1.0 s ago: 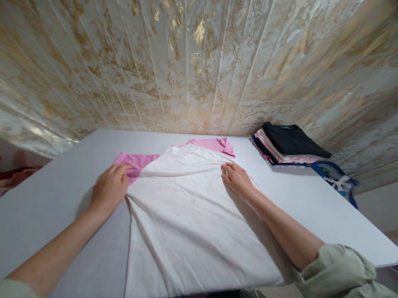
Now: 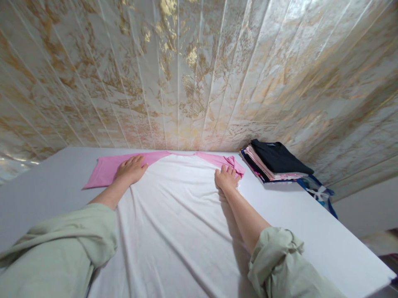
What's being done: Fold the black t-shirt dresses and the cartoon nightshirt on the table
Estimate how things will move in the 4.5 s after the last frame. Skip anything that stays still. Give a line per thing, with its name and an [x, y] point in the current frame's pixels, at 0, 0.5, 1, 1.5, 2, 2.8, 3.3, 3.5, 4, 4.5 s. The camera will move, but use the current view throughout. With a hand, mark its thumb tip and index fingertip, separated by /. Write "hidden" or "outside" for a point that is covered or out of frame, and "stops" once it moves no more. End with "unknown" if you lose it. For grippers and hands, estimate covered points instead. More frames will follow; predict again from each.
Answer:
white nightshirt with pink sleeves: [177, 215] [180, 211] [183, 218] [186, 224] [187, 230] [179, 216] [176, 209] [177, 206] stops
left hand: [147, 164]/[144, 156] [145, 158]/[145, 150] [137, 235]/[134, 210] outside/[88, 296] [130, 288]/[126, 249] [139, 194]/[135, 181] [141, 173]/[136, 168] [141, 177]/[136, 168] stops
right hand: [219, 170]/[224, 166] [219, 167]/[224, 163] [224, 180]/[222, 172] [265, 270]/[257, 269] [252, 250]/[243, 231] [218, 189]/[218, 178] [236, 169]/[239, 166] [249, 168]/[247, 171] [240, 164]/[243, 162] [240, 164]/[243, 165]

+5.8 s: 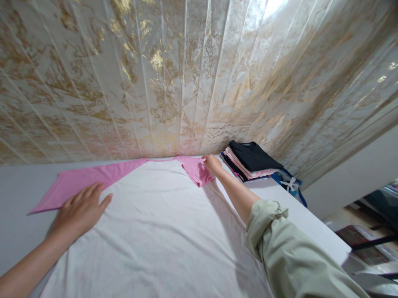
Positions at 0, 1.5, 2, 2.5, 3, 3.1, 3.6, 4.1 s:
right hand: [206, 161]/[202, 159] [190, 168]/[192, 166] [189, 170]/[189, 170] [206, 179]/[207, 172] [195, 167]/[195, 163] [193, 168]/[194, 163] [200, 158]/[201, 159] [205, 157]/[204, 155]

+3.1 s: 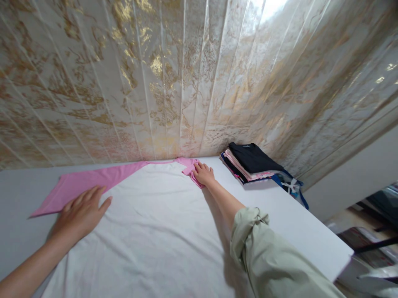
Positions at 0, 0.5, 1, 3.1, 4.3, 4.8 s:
white nightshirt with pink sleeves: [154, 223] [153, 225] [154, 222] [155, 230] [158, 232] [158, 231]
left hand: [108, 199]/[101, 188] [108, 198]/[102, 189] [108, 199]/[102, 190] [78, 177]/[72, 175] [106, 193]/[105, 196] [136, 182]/[128, 182]
right hand: [193, 171]/[194, 165] [200, 160]/[202, 161] [205, 159]/[204, 158] [190, 179]/[192, 171] stops

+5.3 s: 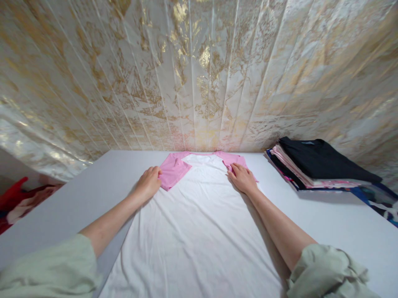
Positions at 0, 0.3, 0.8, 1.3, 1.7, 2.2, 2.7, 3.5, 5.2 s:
white nightshirt with pink sleeves: [198, 213] [196, 214] [196, 212] [195, 208] [195, 207] [194, 207] [193, 205] [210, 205] [215, 214]
left hand: [158, 181]/[164, 177] [151, 179]/[153, 179] [153, 170]/[157, 168] unknown
right hand: [229, 171]/[230, 165] [229, 171]/[231, 165] [229, 171]/[230, 165] [229, 170]/[230, 165] [229, 170]/[229, 165] [229, 170]/[229, 164] [232, 165]/[233, 165] [266, 163]/[265, 165] [268, 160]/[265, 160]

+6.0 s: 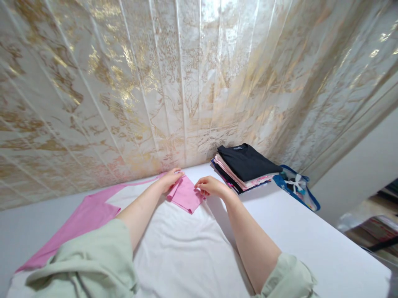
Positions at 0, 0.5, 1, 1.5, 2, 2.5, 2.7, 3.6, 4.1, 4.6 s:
white nightshirt with pink sleeves: [162, 251] [162, 252] [162, 252] [152, 249] [140, 266] [134, 269] [135, 269] [139, 267] [142, 264] [138, 285]
left hand: [185, 173]/[184, 171] [180, 174]/[177, 167] [173, 183]/[170, 179] [156, 185]/[158, 179] [94, 217]/[95, 206] [97, 215]/[96, 203] [97, 216]/[95, 204] [96, 214]/[94, 203] [103, 213]/[100, 202] [66, 229]/[71, 217]
right hand: [198, 188]/[196, 190] [205, 190]/[203, 192] [206, 199]/[205, 199] [181, 196]/[184, 184] [181, 197]/[182, 186] [177, 197]/[178, 194] [179, 198]/[178, 196] [175, 192]/[181, 180] [171, 194]/[182, 180] [185, 201]/[189, 188]

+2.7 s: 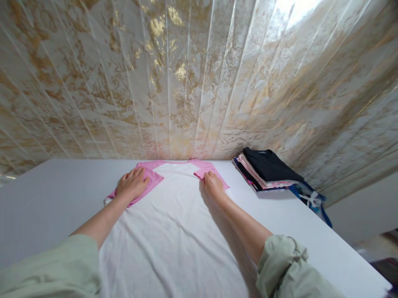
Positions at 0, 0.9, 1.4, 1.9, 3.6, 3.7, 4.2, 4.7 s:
white nightshirt with pink sleeves: [169, 222] [170, 222] [172, 221] [173, 232] [177, 258] [176, 260] [168, 265] [167, 236]
left hand: [147, 177]/[143, 169] [146, 176]/[143, 168] [151, 176]/[147, 168] [134, 179]/[133, 173] outside outside outside [116, 199]/[113, 203]
right hand: [207, 180]/[205, 179] [202, 175]/[207, 168] [199, 176]/[207, 168] [214, 183]/[215, 174] outside outside [211, 270]/[205, 271] [150, 209]/[146, 212]

